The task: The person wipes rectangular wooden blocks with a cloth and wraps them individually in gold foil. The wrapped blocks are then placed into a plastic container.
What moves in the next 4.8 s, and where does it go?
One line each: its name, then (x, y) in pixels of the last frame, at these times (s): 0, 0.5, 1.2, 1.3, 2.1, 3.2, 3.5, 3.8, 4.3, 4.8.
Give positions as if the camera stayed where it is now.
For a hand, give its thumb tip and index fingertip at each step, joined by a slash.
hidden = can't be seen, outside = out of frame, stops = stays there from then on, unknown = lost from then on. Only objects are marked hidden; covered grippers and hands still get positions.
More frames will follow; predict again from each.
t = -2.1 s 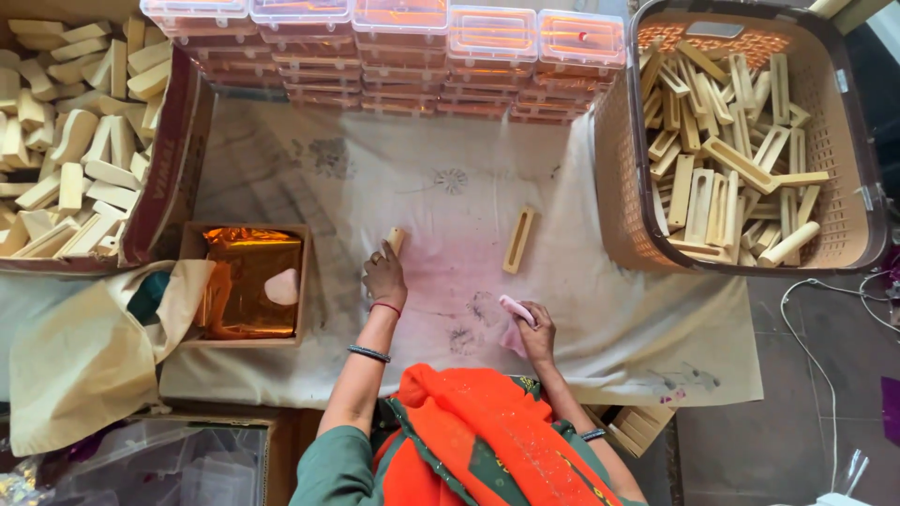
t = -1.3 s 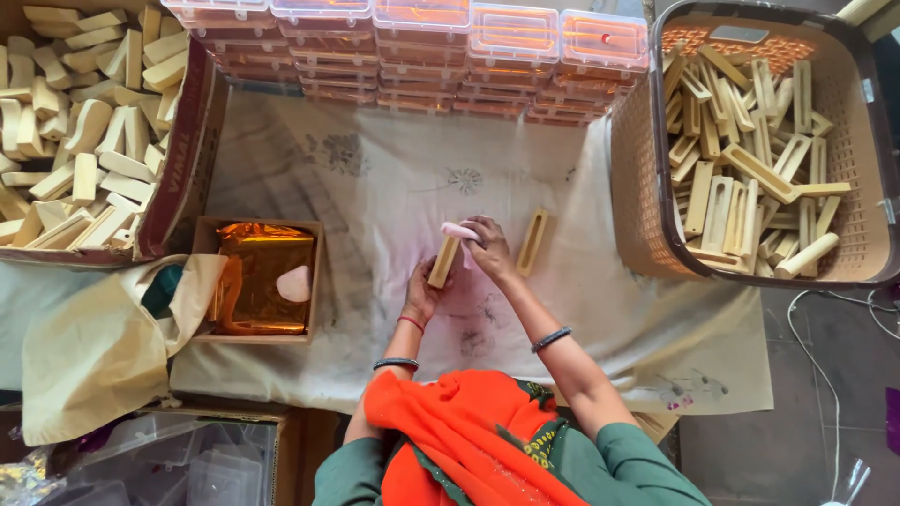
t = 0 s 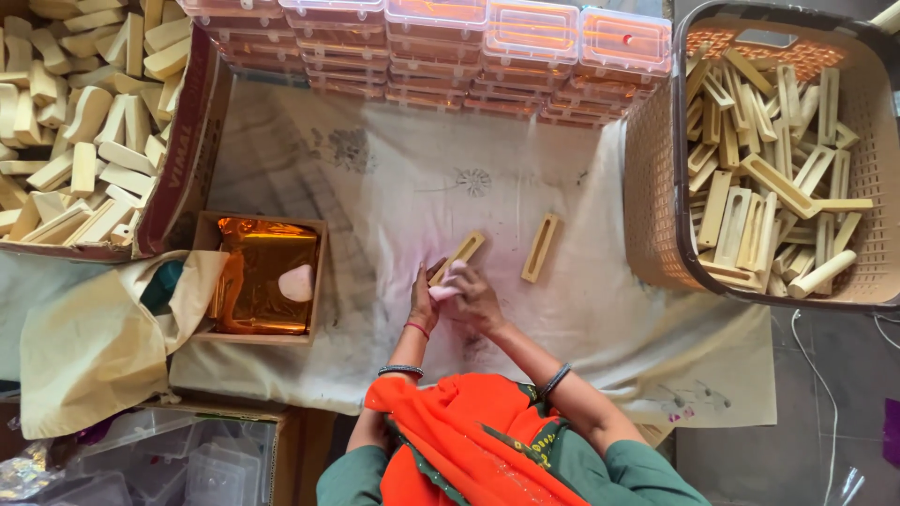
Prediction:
slotted wooden block: (460, 257) (458, 251) (460, 252) (461, 254) (473, 251) (494, 248) (552, 247) (542, 249) (534, 247) (534, 247)
pink wiping cloth: (447, 287) (442, 276) (443, 278) (442, 286) (453, 275) (560, 318) (563, 323) (555, 325) (571, 277) (566, 268)
left hand: (421, 261)/(447, 256) (412, 260)/(442, 255) (414, 260)/(444, 254) (420, 262)/(444, 255) (447, 279)/(439, 251) (478, 276)/(460, 245) (532, 269)/(522, 236) (521, 272)/(522, 249) (385, 300)/(384, 289) (235, 296)/(231, 288)
right hand: (454, 296)/(443, 282) (451, 287)/(444, 267) (450, 299)/(438, 279) (455, 302)/(438, 285) (454, 297)/(446, 269) (569, 318)/(565, 304) (569, 317)/(567, 304) (561, 317)/(558, 304) (553, 290)/(566, 264) (547, 281)/(557, 254)

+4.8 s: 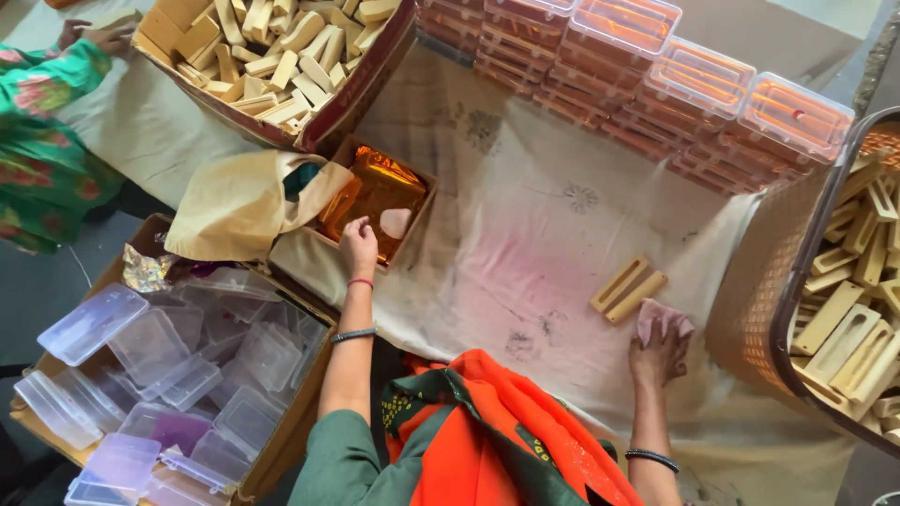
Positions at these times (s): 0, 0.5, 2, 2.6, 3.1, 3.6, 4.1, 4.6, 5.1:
gold and silver foil sheet: (373, 201) (373, 201) (385, 190) (480, 230) (536, 277) (548, 268) (556, 270) (552, 263) (554, 260)
left hand: (365, 225)/(365, 217) (389, 237)/(382, 207) (369, 202)/(369, 203) (475, 236)/(487, 233) (516, 268)/(534, 266) (500, 291)/(506, 290) (510, 293)/(507, 291) (509, 289)/(508, 290) (536, 264)/(549, 253)
right hand: (634, 335)/(656, 313) (456, 237)/(456, 212) (408, 237)/(405, 209) (528, 240)/(510, 239) (592, 290)/(574, 283) (562, 288)/(562, 291) (568, 291)/(568, 296) (558, 299)/(555, 295) (556, 305)/(554, 311)

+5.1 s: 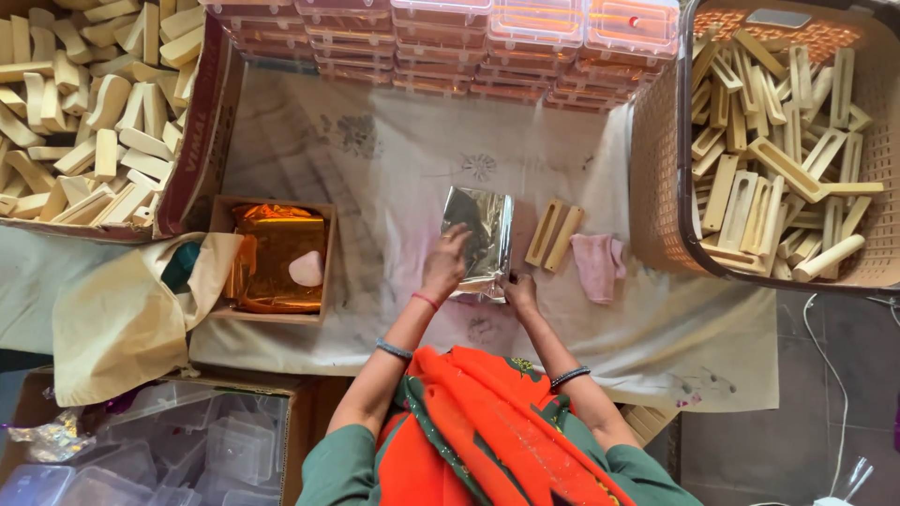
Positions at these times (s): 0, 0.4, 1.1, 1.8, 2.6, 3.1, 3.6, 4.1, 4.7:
slotted wooden block: (562, 238) (562, 238) (562, 238) (576, 219) (571, 221) (578, 236) (579, 227) (576, 241) (576, 221)
left hand: (462, 249)/(469, 233) (490, 278)/(490, 245) (496, 290)/(490, 243) (495, 295)/(489, 245) (484, 283)/(488, 243) (480, 282)/(488, 242) (482, 282)/(491, 243) (486, 283)/(491, 242) (496, 291)/(490, 244)
right hand: (496, 275)/(497, 280) (496, 286)/(501, 286) (509, 300)/(514, 305) (536, 232)/(555, 216) (562, 238)/(588, 212) (528, 234)/(550, 220) (558, 230)/(565, 215) (570, 257)/(582, 245) (575, 222)/(584, 205)

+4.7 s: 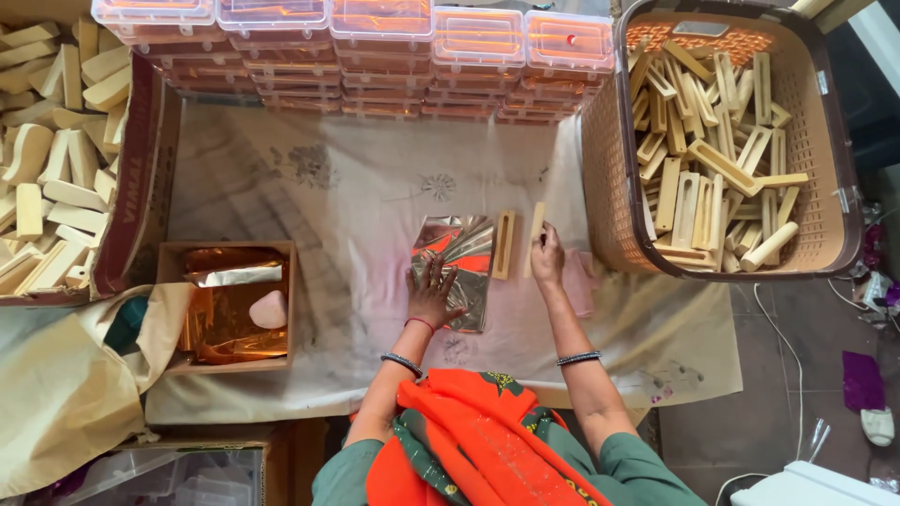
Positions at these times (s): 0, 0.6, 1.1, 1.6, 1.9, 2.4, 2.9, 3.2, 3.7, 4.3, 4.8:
slotted wooden block: (536, 236) (517, 237) (521, 241) (518, 251) (531, 253) (504, 234) (506, 234) (501, 235) (501, 234) (519, 229) (520, 240)
slotted wooden block: (503, 245) (503, 245) (504, 247) (499, 248) (499, 248) (502, 243) (497, 240) (498, 242) (497, 241) (512, 228) (513, 239)
right hand: (535, 235)/(542, 219) (520, 239)/(525, 224) (513, 256)/(534, 232) (513, 268)/(534, 248) (526, 266)/(542, 244) (495, 243)/(513, 230) (495, 240)/(510, 239) (491, 243)/(506, 239) (487, 249)/(512, 227) (504, 239)/(520, 221) (505, 249)/(523, 234)

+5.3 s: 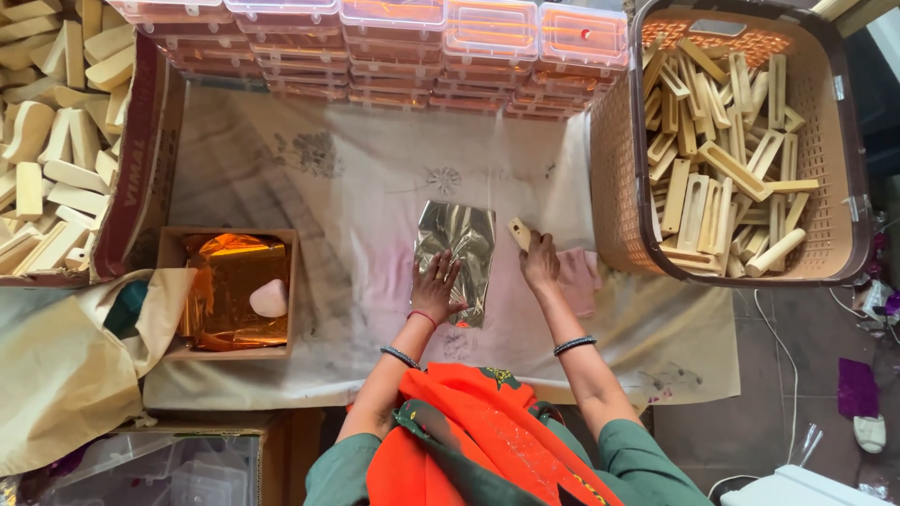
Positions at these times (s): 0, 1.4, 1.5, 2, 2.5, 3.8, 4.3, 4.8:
slotted wooden block: (523, 236) (523, 236) (521, 236) (520, 233) (535, 238) (451, 229) stops
slotted wooden block: (519, 239) (519, 239) (517, 238) (514, 235) (529, 237) (450, 225) (455, 231) (454, 232)
right hand: (521, 252)/(533, 230) (513, 246)/(529, 228) (510, 248)/(526, 227) (520, 243)/(528, 226) (519, 240)/(538, 230) (461, 243)/(455, 213) (470, 247)/(466, 226) (472, 249)/(464, 222)

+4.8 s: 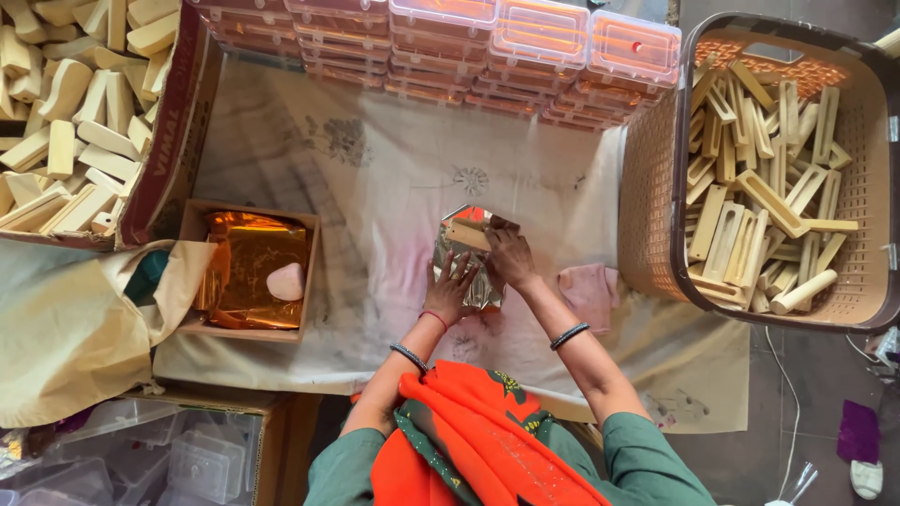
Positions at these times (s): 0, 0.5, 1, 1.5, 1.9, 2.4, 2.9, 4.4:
gold and silver foil sheet: (472, 261) (472, 261) (474, 257) (478, 263) (480, 243) (479, 243) (477, 244) (470, 251)
left hand: (479, 312)/(477, 263) (476, 313)/(478, 266) (476, 276)/(467, 254) (467, 231)/(467, 221) (475, 246)/(472, 245) (466, 258)/(466, 231) (465, 267)/(467, 231) (444, 231)/(443, 207)
right hand: (490, 254)/(485, 226) (485, 248)/(477, 219) (486, 248)/(481, 223) (487, 246)/(479, 225) (480, 248)/(480, 225) (485, 250)/(479, 225) (497, 230)/(500, 215) (489, 247)/(487, 240)

